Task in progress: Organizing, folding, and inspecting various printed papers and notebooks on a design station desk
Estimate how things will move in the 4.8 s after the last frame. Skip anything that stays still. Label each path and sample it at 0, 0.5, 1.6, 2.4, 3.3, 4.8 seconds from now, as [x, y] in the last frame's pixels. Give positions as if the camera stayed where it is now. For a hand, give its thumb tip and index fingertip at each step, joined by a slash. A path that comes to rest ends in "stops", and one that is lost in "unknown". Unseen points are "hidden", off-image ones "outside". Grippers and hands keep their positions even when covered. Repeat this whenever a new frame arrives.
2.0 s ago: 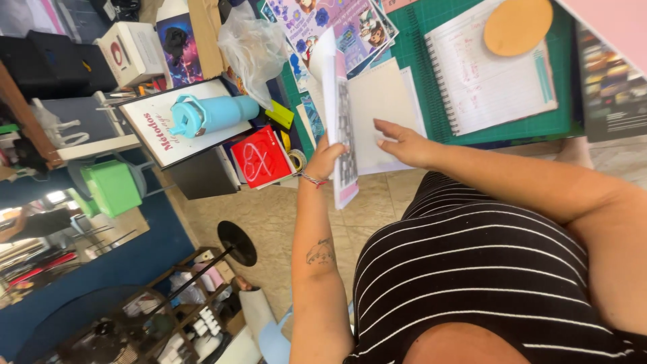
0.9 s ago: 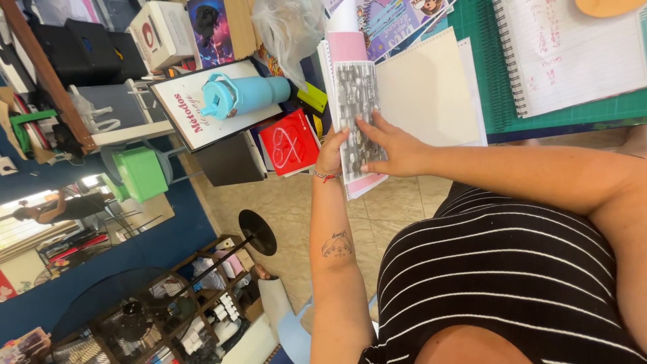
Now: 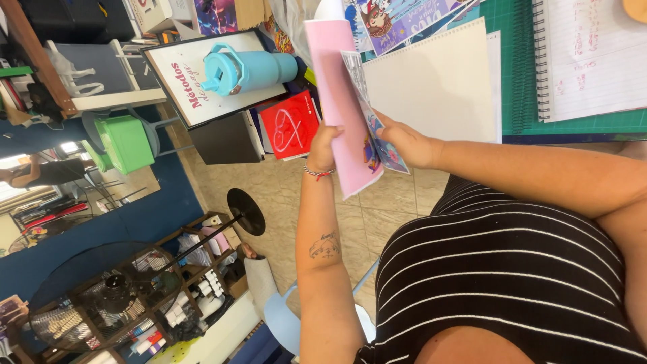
stack of white lined paper: [329, 12] [381, 184] [361, 73] [402, 74] [404, 76] [431, 83]
blue Stitch sheet with gray collage back: [374, 116] [441, 83] [370, 106] stops
pink Lisa Simpson sheet with gray collage back: [339, 106] [358, 106] [428, 72] [551, 38] [543, 31] [526, 47]
left hand: [348, 129]/[345, 103] [327, 131]/[334, 112] [383, 93]/[415, 74] [412, 93]/[380, 80] [363, 94]/[353, 97] [383, 110]/[378, 97]
right hand: [367, 129]/[354, 104] [449, 110]/[439, 96] [434, 101]/[456, 58] [603, 59]/[591, 33] [597, 44]/[599, 10] [542, 74]/[539, 52]

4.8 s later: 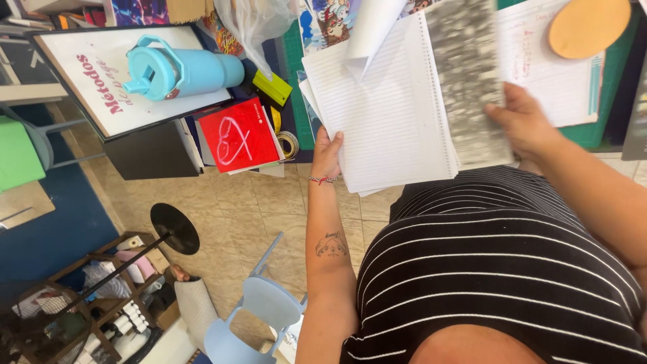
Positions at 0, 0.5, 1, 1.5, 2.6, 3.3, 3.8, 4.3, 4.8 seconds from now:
pink Lisa Simpson sheet with gray collage back: [467, 83] [437, 70] stops
left hand: [340, 131]/[334, 118] [340, 118]/[330, 111] [492, 108]/[484, 81] [613, 128]/[589, 100] [626, 97]/[608, 76] outside unknown
right hand: [483, 108]/[479, 89] [469, 117]/[476, 79] outside outside outside outside unknown

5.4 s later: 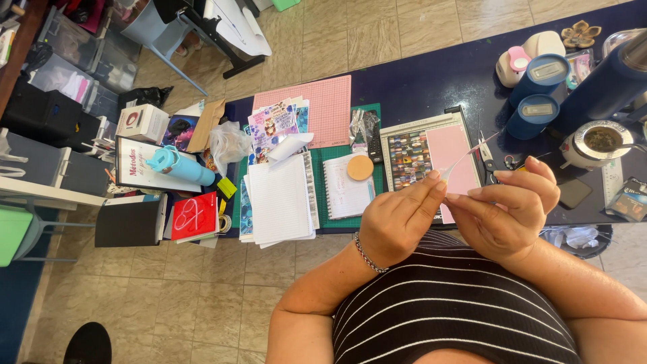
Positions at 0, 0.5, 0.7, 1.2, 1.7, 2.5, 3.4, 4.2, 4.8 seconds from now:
pink Homer Simpson sheet: [465, 157] [459, 156] [456, 156] [451, 158] stops

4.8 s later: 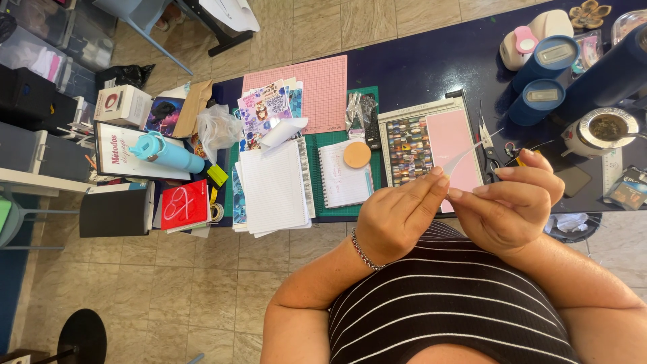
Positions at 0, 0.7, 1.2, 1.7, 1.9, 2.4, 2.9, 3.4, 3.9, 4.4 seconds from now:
pink Homer Simpson sheet: [461, 155] [451, 163] [464, 169] [456, 163] [453, 163] [458, 172] [442, 191] [444, 166] [450, 154] [463, 155]
left hand: [435, 198]/[446, 182] [426, 195]/[445, 179] [427, 195]/[446, 178] [428, 196]/[447, 178] [428, 195]/[446, 177] [440, 199]/[449, 181] [435, 177]/[437, 185] [423, 167]/[427, 156] [438, 171]/[445, 130] [437, 140]/[447, 125]
right hand: [444, 187]/[452, 194] [446, 185]/[454, 190] [442, 182]/[458, 191] [445, 181]/[456, 190] [443, 181]/[455, 191] [449, 184]/[454, 186] [460, 190]/[459, 192] [475, 170]/[473, 176] [450, 176]/[428, 174] [483, 170]/[481, 172]

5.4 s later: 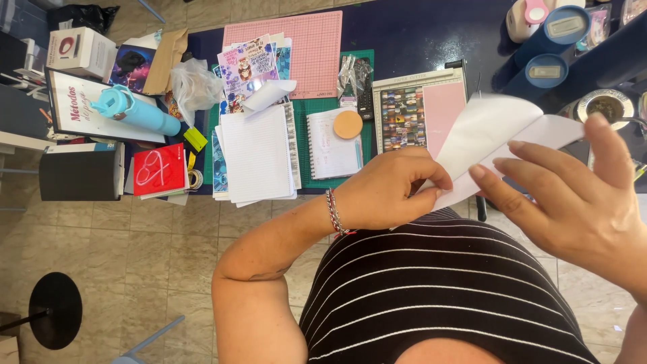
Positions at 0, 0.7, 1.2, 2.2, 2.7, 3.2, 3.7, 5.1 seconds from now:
pink Homer Simpson sheet: [485, 152] [479, 184] [448, 211] [432, 149] [433, 139] [445, 122] [455, 150] [429, 137]
left hand: [433, 193]/[449, 191] [422, 159]/[433, 153] [412, 209]/[426, 205] [381, 165]/[383, 146] [375, 143]/[371, 145] [385, 130]/[388, 118] [411, 144]/[405, 143] [392, 130]/[388, 132]
right hand: [486, 175]/[478, 168] [506, 217]/[495, 214] [505, 211]/[502, 198] [486, 127]/[474, 114] [486, 100]/[530, 74] [495, 132]/[511, 120] [497, 144]/[501, 144] [466, 130]/[470, 130]

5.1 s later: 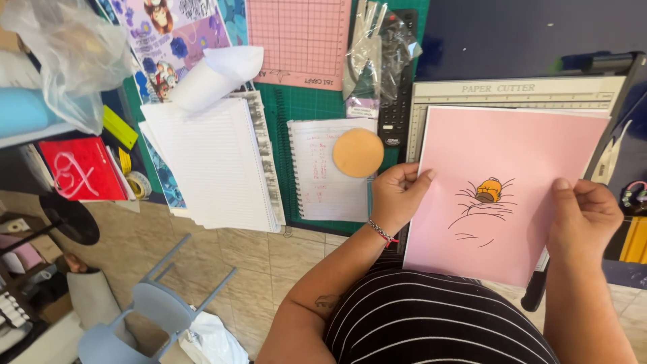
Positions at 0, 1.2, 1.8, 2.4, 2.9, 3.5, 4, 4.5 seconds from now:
left hand: [432, 174]/[424, 169] [432, 172]/[425, 167] [429, 170]/[422, 169] [428, 170]/[421, 169] [426, 170]/[419, 169] [419, 170]/[413, 166] stops
right hand: [561, 182]/[569, 185] [566, 177]/[575, 183] [565, 177]/[572, 182] [564, 178]/[572, 183] [559, 178]/[567, 181] [550, 180]/[550, 181] stops

